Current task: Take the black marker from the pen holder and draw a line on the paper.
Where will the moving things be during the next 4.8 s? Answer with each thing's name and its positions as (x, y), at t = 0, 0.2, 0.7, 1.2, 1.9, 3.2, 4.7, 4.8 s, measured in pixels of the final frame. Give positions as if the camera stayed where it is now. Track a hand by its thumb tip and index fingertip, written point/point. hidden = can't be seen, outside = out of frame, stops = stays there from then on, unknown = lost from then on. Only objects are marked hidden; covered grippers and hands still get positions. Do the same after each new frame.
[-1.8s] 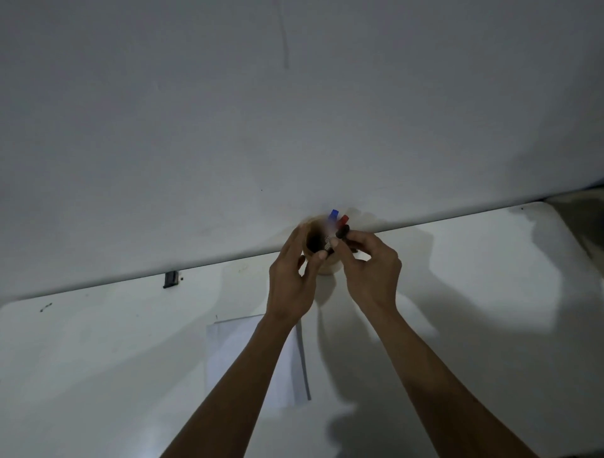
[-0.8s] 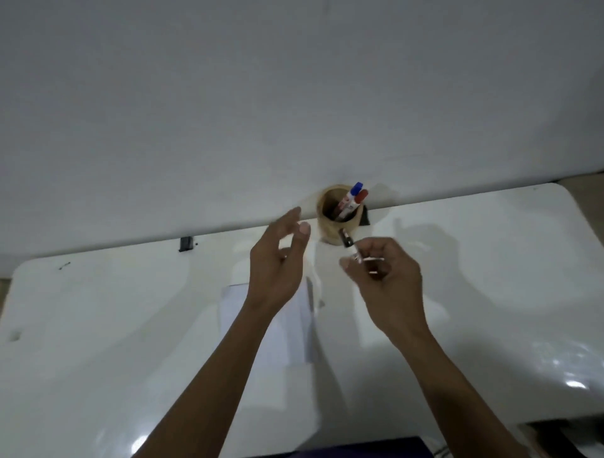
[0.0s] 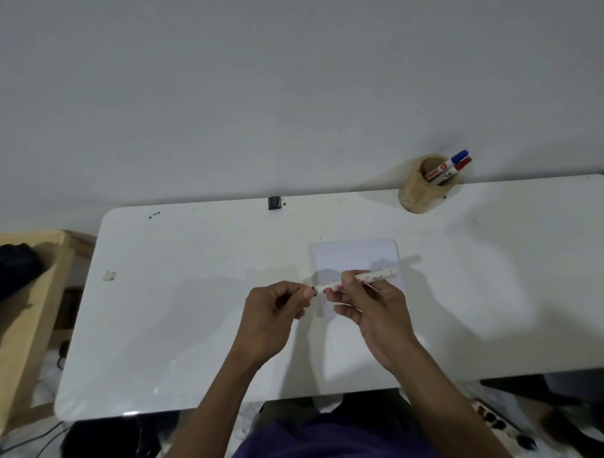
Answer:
black marker: (351, 281) (352, 272) (373, 249) (375, 247) (356, 241) (353, 245) (341, 250) (338, 253)
black marker cap: (312, 291) (309, 285) (276, 248) (282, 246) (282, 246) (282, 246) (278, 247) (276, 250)
left hand: (307, 292)/(310, 300) (306, 279)/(308, 297) (281, 248)/(277, 247) (290, 247)/(271, 237) (326, 291)/(315, 269) (326, 293)/(314, 268) (275, 248)/(289, 246) (272, 250)/(286, 250)
right hand: (346, 277)/(342, 279) (349, 267)/(342, 268) (366, 246)/(363, 246) (353, 250)/(363, 246) (336, 245)/(342, 241) (333, 248)/(339, 247) (315, 247)/(323, 247) (312, 250)/(321, 250)

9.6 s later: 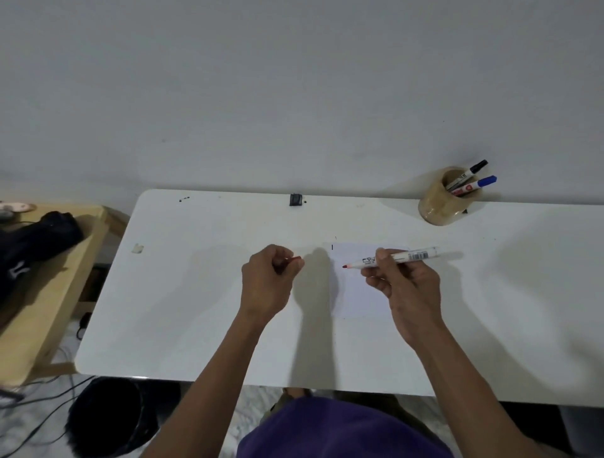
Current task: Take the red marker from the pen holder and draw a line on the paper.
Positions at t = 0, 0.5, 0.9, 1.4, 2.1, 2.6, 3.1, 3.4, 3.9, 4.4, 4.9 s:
red marker: (392, 259) (389, 253) (392, 251) (374, 243) (369, 245) (370, 247) (379, 229) (391, 226) (380, 235) (354, 273) (374, 274)
red marker cap: (293, 260) (296, 249) (297, 243) (297, 243) (297, 243) (297, 243) (297, 243) (297, 243) (310, 240) (300, 269) (326, 264)
left hand: (299, 259)/(293, 261) (297, 245)/(293, 246) (306, 250)/(290, 239) (334, 290)/(326, 267) (334, 288)/(327, 265) (333, 289)/(327, 265) (325, 274)/(312, 258) (301, 243)/(291, 231) (305, 237)/(316, 241) (297, 267)/(309, 268) (322, 261)/(332, 266)
right hand: (380, 252)/(375, 254) (374, 251)/(374, 252) (368, 250)/(374, 249) (353, 244)/(360, 245) (349, 245)/(355, 247) (349, 249)/(356, 251) (357, 233)/(371, 228) (369, 233)/(376, 222) (365, 232)/(366, 234) (330, 268)/(336, 267) (378, 269)/(416, 245)

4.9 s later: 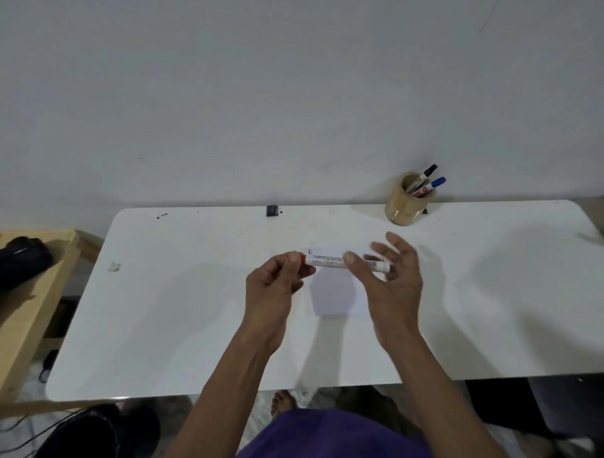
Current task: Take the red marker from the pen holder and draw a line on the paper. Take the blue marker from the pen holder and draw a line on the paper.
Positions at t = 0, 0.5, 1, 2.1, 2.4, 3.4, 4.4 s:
red marker: (344, 263) (424, 214) (449, 154) (425, 187) stops
blue marker: (425, 190) (425, 190) (425, 190) (425, 190) (432, 186) (400, 224) (337, 272)
red marker cap: (302, 259) (423, 201) (469, 143) (436, 177) stops
blue marker cap: (439, 181) (439, 181) (439, 181) (439, 181) (446, 175) (393, 208) (299, 281)
left hand: (298, 256)/(307, 260) (409, 207)/(399, 201) (427, 201)/(393, 176) (428, 196)/(434, 162) (429, 195)/(433, 163) (380, 207)/(375, 200) (296, 282)/(299, 287)
right hand: (349, 258)/(380, 236) (424, 214)/(425, 192) (457, 150)/(469, 138) (427, 186)/(440, 173) (440, 175)/(444, 176) (392, 227)/(404, 217) (321, 268)/(316, 273)

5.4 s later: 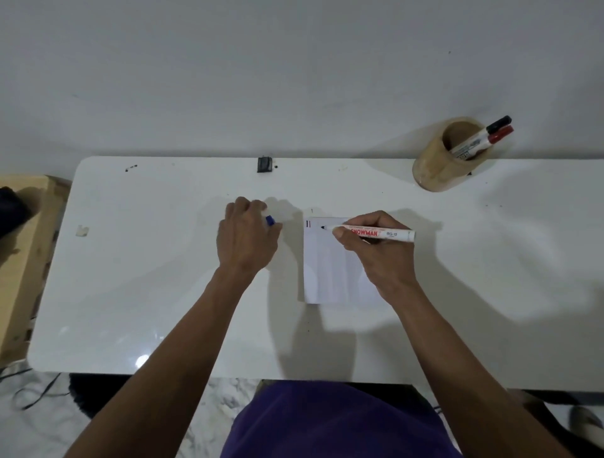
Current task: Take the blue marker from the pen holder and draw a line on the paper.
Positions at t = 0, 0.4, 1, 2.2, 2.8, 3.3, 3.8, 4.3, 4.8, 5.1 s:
blue marker: (370, 232) (360, 217) (354, 222) (363, 210) (371, 226) (324, 238) (311, 271) (361, 241) (547, 164) (555, 120)
blue marker cap: (270, 221) (270, 220) (270, 220) (270, 220) (268, 220) (254, 232) (253, 259) (316, 211) (585, 134) (595, 99)
left hand: (274, 223)/(262, 211) (308, 266)/(303, 243) (309, 271)/(301, 244) (308, 268)/(300, 244) (268, 225)/(266, 224) (247, 233)/(264, 234) (254, 257)/(268, 262) (322, 211)/(330, 216) (464, 168)/(438, 159) (474, 162)/(440, 122)
right hand: (339, 233)/(350, 230) (333, 220)/(343, 219) (328, 221)/(336, 221) (336, 214)/(351, 208) (345, 230)/(358, 224) (308, 231)/(309, 231) (289, 262)/(294, 259) (360, 246)/(381, 224) (540, 160)/outside (553, 117)/outside

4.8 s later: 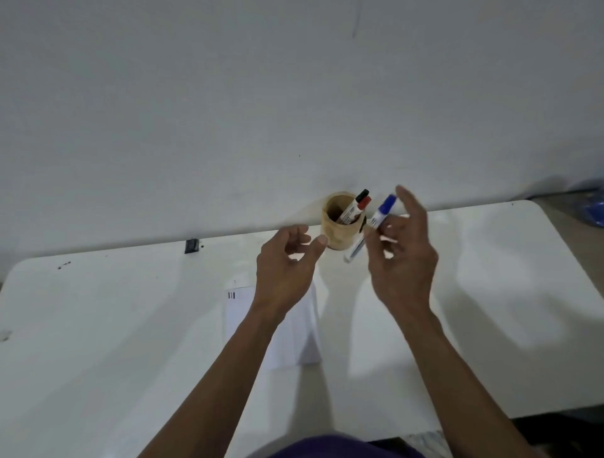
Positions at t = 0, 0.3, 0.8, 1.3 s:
blue marker: (370, 228) (380, 193) (356, 210) (354, 210)
blue marker cap: (388, 204) (400, 177) (365, 202) (362, 201)
left hand: (323, 235)/(310, 229) (347, 226)/(319, 198) (350, 222)/(334, 193) (347, 223)/(327, 195)
right hand: (370, 224)/(400, 187) (381, 190)/(407, 167) (360, 211)/(369, 194) (361, 210)/(373, 191)

